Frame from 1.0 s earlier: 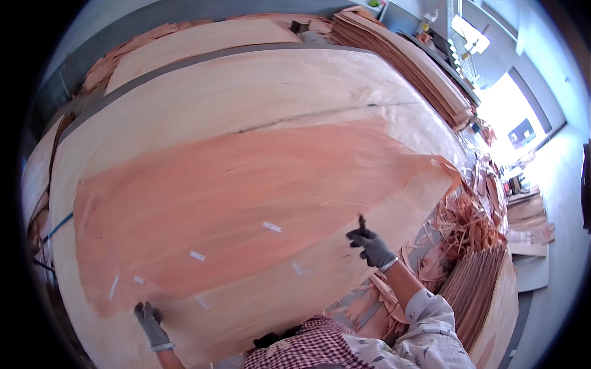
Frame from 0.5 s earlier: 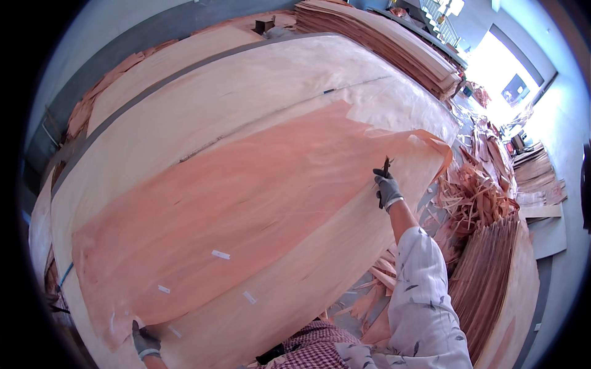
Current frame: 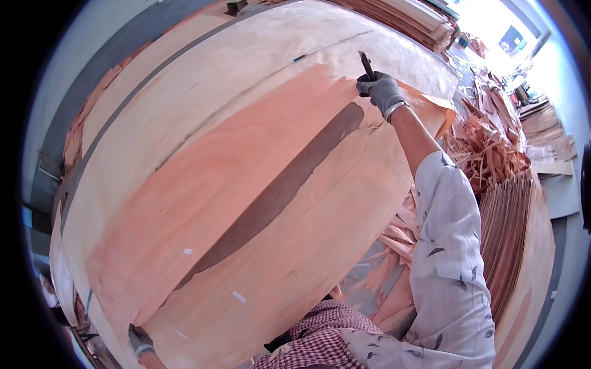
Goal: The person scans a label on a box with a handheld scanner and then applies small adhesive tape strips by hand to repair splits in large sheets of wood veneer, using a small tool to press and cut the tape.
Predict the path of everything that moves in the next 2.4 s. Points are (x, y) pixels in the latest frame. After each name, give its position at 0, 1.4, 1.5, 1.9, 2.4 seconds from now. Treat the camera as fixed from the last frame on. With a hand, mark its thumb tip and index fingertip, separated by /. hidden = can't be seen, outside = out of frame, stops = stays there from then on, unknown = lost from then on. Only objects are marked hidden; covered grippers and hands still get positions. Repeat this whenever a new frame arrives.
reddish wood veneer sheet: (226, 180) (195, 228) (192, 224) (189, 208) (192, 227)
small dark cutting knife: (367, 65) (335, 179) (340, 178) (347, 167) (348, 164)
left hand: (129, 323)/(131, 323) (141, 334)/(141, 335) (130, 330)/(131, 333) (104, 320)/(102, 319) (152, 345)/(148, 348)
right hand: (359, 87)/(361, 87) (345, 187)/(336, 176) (347, 184)/(337, 173) (355, 174)/(343, 162) (356, 174)/(342, 161)

